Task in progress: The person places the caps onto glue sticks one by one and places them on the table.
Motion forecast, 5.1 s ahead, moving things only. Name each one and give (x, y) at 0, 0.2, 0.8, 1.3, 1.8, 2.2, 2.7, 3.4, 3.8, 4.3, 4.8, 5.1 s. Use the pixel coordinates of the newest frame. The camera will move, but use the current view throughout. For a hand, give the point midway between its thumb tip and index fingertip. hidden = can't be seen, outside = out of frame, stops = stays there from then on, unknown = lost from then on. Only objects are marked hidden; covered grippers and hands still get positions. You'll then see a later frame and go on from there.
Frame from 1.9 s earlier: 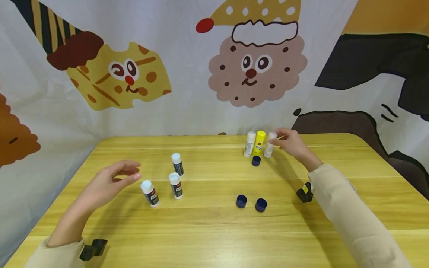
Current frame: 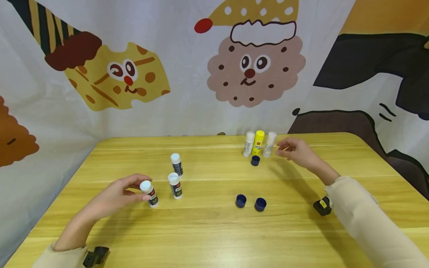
dark blue cap: (260, 204) (260, 204) (260, 204) (260, 204) (260, 204) (260, 204) (261, 204) (262, 200) (263, 194) (263, 188) (260, 183) (256, 179)
left hand: (152, 188) (152, 190) (152, 191) (153, 192) (153, 192) (152, 192) (153, 192) (153, 192) (155, 191) (160, 191) (164, 192) (167, 187)
right hand: (278, 150) (276, 155) (268, 174) (264, 188) (262, 203) (262, 206) (262, 206) (263, 202) (264, 197) (263, 191) (259, 185) (256, 181)

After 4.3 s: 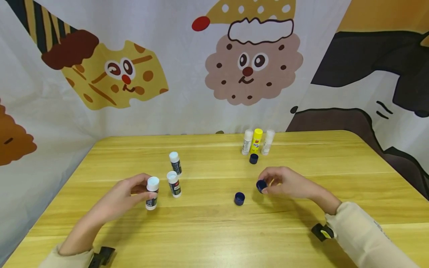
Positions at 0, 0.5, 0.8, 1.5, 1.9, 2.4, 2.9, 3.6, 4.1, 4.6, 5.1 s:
blue-labelled glue stick: (152, 194) (154, 195) (155, 191) (169, 173) (183, 170) (193, 172) (202, 175) (208, 178) stops
dark blue cap: (261, 186) (258, 181) (255, 177) (250, 173) (246, 172) (241, 172) (232, 174) (229, 176) stops
left hand: (158, 190) (162, 190) (166, 186) (180, 174) (194, 171) (204, 173) (213, 178) (218, 181) stops
right hand: (261, 188) (258, 183) (254, 179) (249, 175) (244, 174) (238, 174) (230, 176) (227, 178) stops

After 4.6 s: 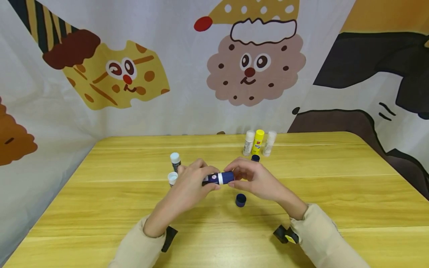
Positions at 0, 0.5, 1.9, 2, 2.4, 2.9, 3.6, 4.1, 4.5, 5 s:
blue-labelled glue stick: (210, 179) (210, 179) (211, 179) (212, 179) (212, 179) (212, 180) (212, 179) (213, 179) (219, 178) (224, 176)
dark blue cap: (228, 177) (229, 177) (228, 179) (228, 179) (227, 177) (228, 179) (228, 177) (228, 176) (233, 173) (240, 169)
left hand: (222, 183) (222, 182) (223, 183) (223, 183) (223, 183) (223, 184) (223, 182) (224, 182) (221, 177) (211, 171)
right hand: (228, 180) (229, 180) (228, 182) (228, 182) (228, 181) (228, 182) (229, 180) (231, 179) (234, 176) (242, 173)

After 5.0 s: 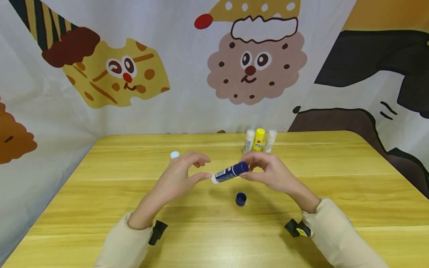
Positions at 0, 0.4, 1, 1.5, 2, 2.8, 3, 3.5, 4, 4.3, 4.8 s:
blue-labelled glue stick: (225, 175) (234, 172) (248, 168) (260, 163) (269, 160) (279, 152) (279, 152) (280, 150) (279, 147) stops
dark blue cap: (241, 168) (248, 166) (261, 160) (269, 155) (277, 150) (286, 143) (286, 141) (287, 139) (285, 136) stops
left hand: (211, 170) (200, 168) (184, 164) (173, 163) (166, 165) (164, 175) (166, 178) (169, 182) (171, 183) (172, 183) (174, 181)
right hand: (242, 172) (249, 168) (260, 162) (269, 157) (276, 152) (285, 143) (286, 140) (287, 139) (285, 135) stops

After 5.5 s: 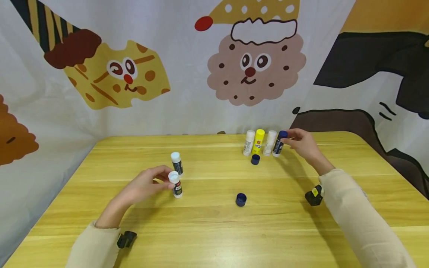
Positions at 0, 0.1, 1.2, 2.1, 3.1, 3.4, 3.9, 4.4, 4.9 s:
left hand: (176, 181) (176, 181) (177, 182) (176, 181) (178, 182) (178, 181) (180, 181) (184, 181) (188, 181)
right hand: (285, 136) (286, 137) (283, 146) (263, 160) (246, 186) (245, 190) (243, 198) (243, 201) (243, 202)

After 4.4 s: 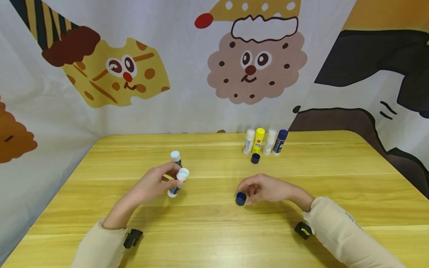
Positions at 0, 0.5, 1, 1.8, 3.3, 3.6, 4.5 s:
blue-labelled glue stick: (178, 183) (180, 183) (187, 184) (197, 182) (210, 185) stops
dark blue cap: (241, 199) (241, 198) (242, 191) (238, 181) (232, 183) stops
left hand: (184, 180) (188, 180) (195, 181) (207, 184) (222, 188) stops
right hand: (243, 200) (243, 201) (244, 194) (236, 183) (229, 187) stops

